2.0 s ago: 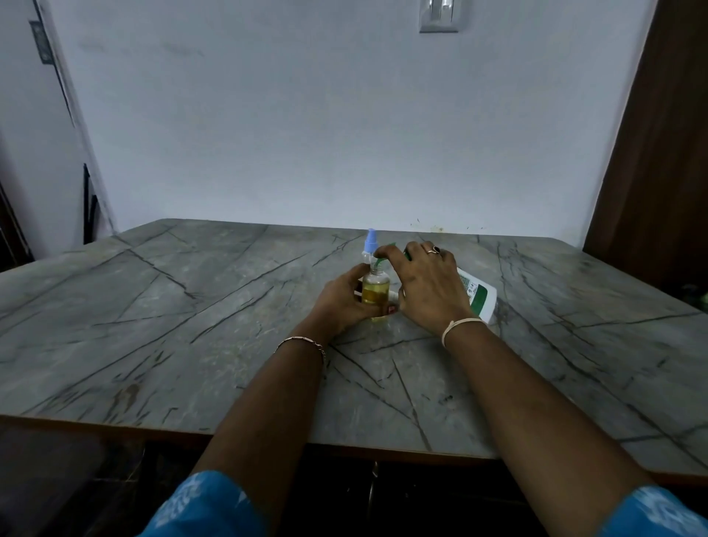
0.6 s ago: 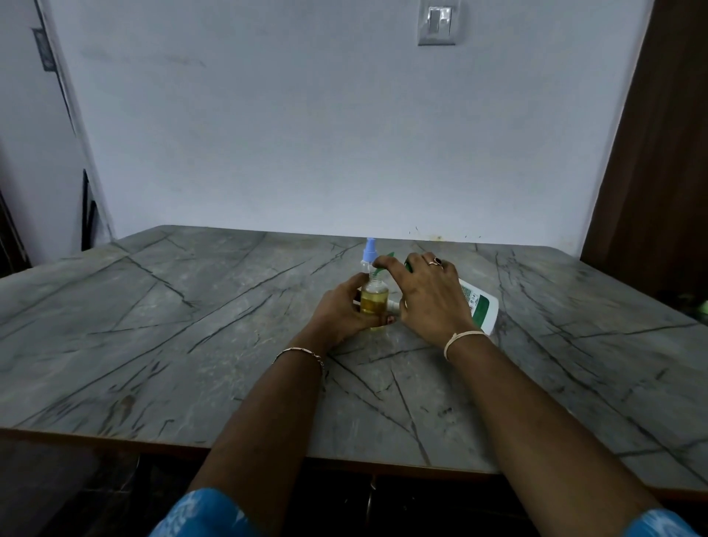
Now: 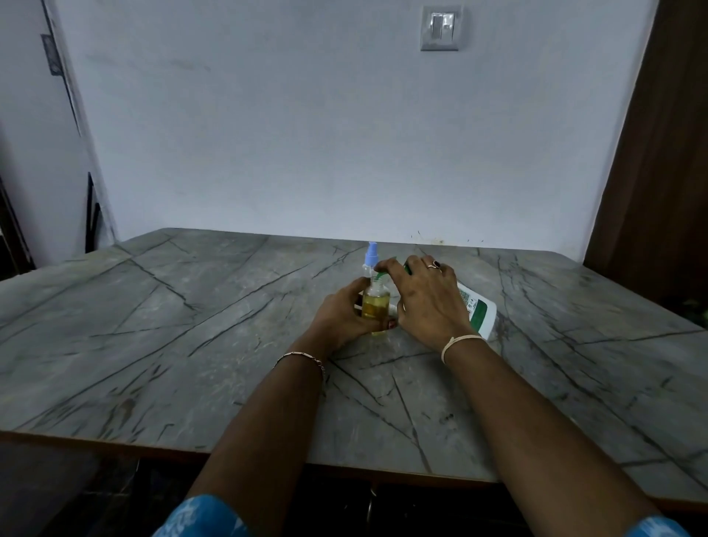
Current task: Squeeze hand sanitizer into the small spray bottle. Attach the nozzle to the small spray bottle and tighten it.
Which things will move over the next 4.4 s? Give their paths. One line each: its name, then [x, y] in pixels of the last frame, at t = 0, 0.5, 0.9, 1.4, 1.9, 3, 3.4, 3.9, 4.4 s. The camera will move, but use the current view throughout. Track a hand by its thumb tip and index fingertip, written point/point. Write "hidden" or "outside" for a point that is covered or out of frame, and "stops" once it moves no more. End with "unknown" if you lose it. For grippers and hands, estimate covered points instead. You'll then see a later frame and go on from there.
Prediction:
white sanitizer bottle with green pump: [470, 306] [472, 305] [473, 304] [471, 303] [483, 304] [492, 275] stops
small spray bottle of yellow liquid: [376, 308] [375, 307] [376, 306] [376, 307] [376, 304] [365, 304] [354, 303] [360, 303] [369, 306]
white spray nozzle with tube: [394, 310] [394, 310] [394, 310] [394, 310] [394, 310] [394, 310] [394, 310] [385, 310] [428, 250]
left hand: [397, 322]/[380, 284] [396, 322]/[381, 284] [397, 323]/[380, 285] [397, 323]/[380, 286] [399, 324]/[384, 282] [383, 320]/[363, 290] [373, 315]/[353, 288] [374, 314]/[358, 287] [382, 317]/[370, 291]
right hand: [395, 301]/[381, 259] [396, 299]/[381, 255] [398, 299]/[381, 257] [398, 299]/[380, 259] [411, 292]/[407, 227] [450, 255]/[498, 211] [390, 306]/[387, 284] [381, 314]/[384, 299] [418, 252]/[421, 247]

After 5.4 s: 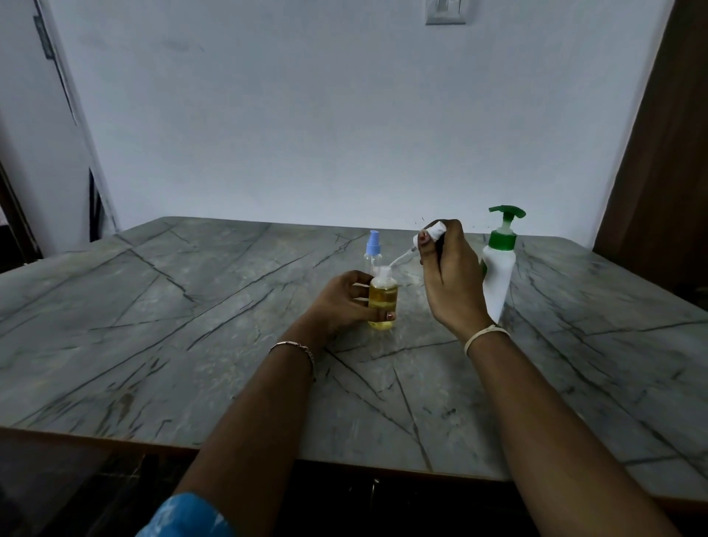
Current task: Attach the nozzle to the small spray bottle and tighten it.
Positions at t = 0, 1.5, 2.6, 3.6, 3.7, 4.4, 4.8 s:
white spray nozzle with tube: [430, 234] [386, 263] stops
right hand: [423, 230]/[424, 235] [382, 268]/[387, 256] [376, 268]/[396, 251] [382, 271]/[382, 258] [377, 271]/[389, 259] [373, 269]/[382, 260] [376, 270]/[382, 258]

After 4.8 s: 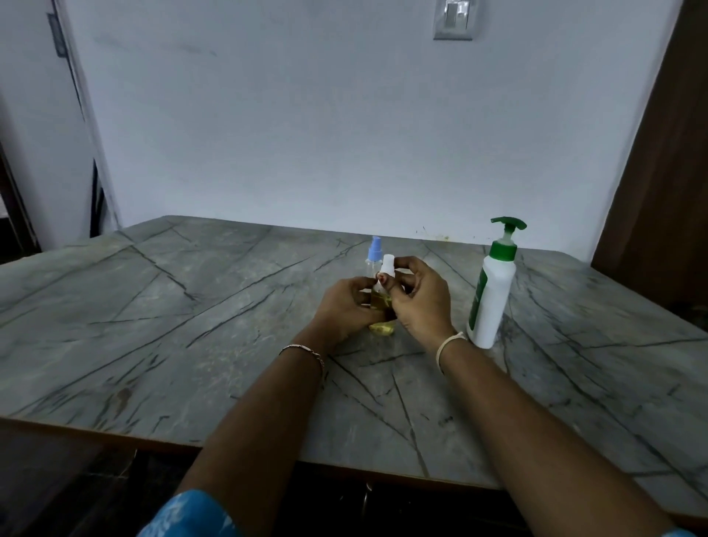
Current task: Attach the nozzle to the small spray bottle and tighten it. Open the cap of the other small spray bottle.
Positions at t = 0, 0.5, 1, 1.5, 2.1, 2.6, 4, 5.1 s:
small spray bottle of yellow liquid: [383, 309] [365, 297] [316, 281] stops
white spray nozzle with tube: [387, 266] [370, 262] [317, 249] stops
small clear spray bottle: [373, 269] [373, 269] [373, 269] [373, 269] [366, 278] [374, 291] [394, 304] [386, 299]
blue spray nozzle with tube: [375, 248] [375, 248] [375, 248] [375, 248] [380, 251] [381, 260] [401, 283] [391, 268]
left hand: [395, 316]/[384, 289] [388, 302]/[364, 281] [337, 275]/[309, 264] [330, 271]/[300, 258] [332, 286]/[289, 253] [396, 312]/[376, 275] [409, 321]/[402, 306] [406, 313]/[395, 304]
right hand: [379, 274]/[385, 262] [378, 280]/[385, 265] [378, 279]/[377, 269] [366, 257]/[387, 243] [371, 259]/[378, 259] [368, 262]/[380, 271] [394, 255]/[394, 259] [384, 273]/[383, 256]

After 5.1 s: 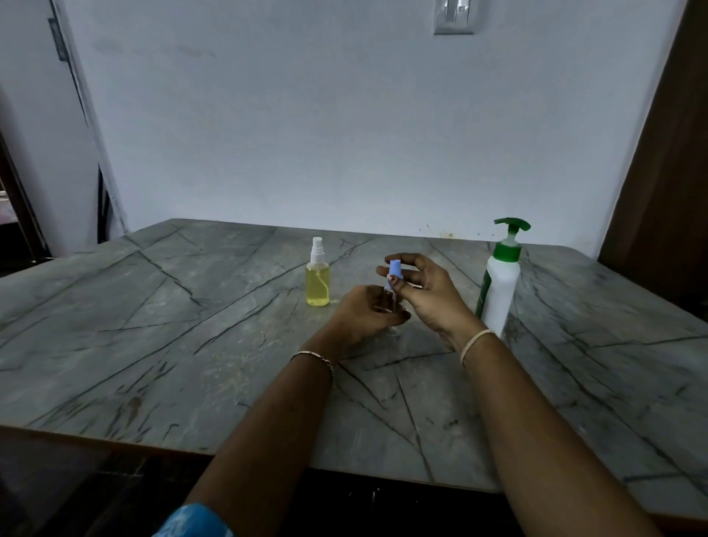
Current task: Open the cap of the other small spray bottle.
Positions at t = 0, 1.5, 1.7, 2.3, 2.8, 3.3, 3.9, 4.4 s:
small clear spray bottle: [391, 304] [397, 307] [396, 305] [370, 298] [278, 291] [259, 282] [259, 282] [271, 277]
blue spray nozzle with tube: [395, 271] [401, 263] [426, 241] [442, 245] [364, 294] [336, 301] [330, 303] [333, 307]
left hand: [411, 316]/[400, 307] [412, 327]/[403, 309] [410, 327]/[404, 305] [387, 318]/[369, 295] [299, 304]/[285, 289] [281, 292]/[264, 282] [282, 291]/[262, 280] [294, 290]/[271, 276]
right hand: [389, 277]/[387, 260] [390, 274]/[399, 259] [412, 250]/[423, 235] [425, 249]/[440, 239] [351, 299]/[361, 288] [327, 306]/[336, 297] [320, 313]/[334, 296] [337, 320]/[351, 298]

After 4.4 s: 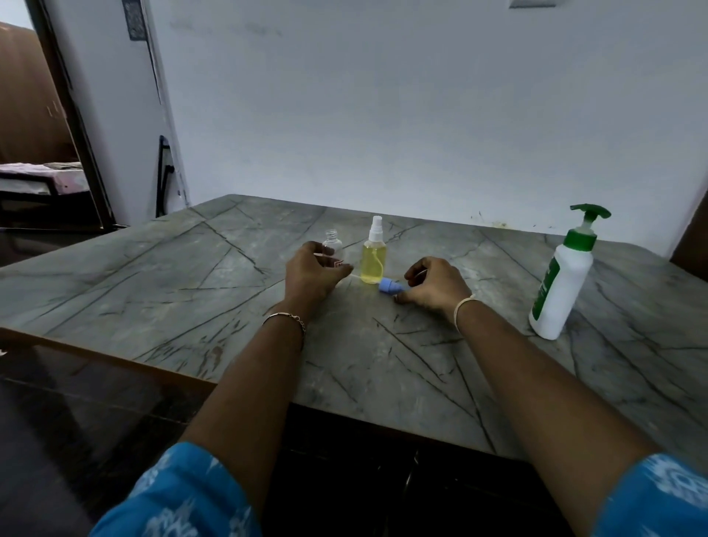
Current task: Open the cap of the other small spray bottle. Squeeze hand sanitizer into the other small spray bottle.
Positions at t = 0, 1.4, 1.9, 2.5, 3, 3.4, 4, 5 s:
white sanitizer bottle with green pump: [563, 279] [563, 279] [557, 271] [555, 283] [556, 285] [558, 289] [558, 291] [553, 293]
small clear spray bottle: [331, 252] [470, 272] [468, 278] [471, 284] [470, 286] stops
left hand: [353, 266]/[332, 251] [492, 289]/[471, 271] [488, 294]/[470, 275] [490, 292]/[467, 274] [492, 270]/[473, 255] [488, 270]/[471, 263] [487, 268]/[477, 263] [495, 270]/[482, 262]
right hand: [393, 298]/[407, 279] [541, 258]/[617, 211] [525, 263]/[609, 190] [515, 285]/[496, 222] [510, 288]/[494, 231] [512, 288]/[494, 222] [510, 289]/[490, 224] [509, 287]/[489, 238]

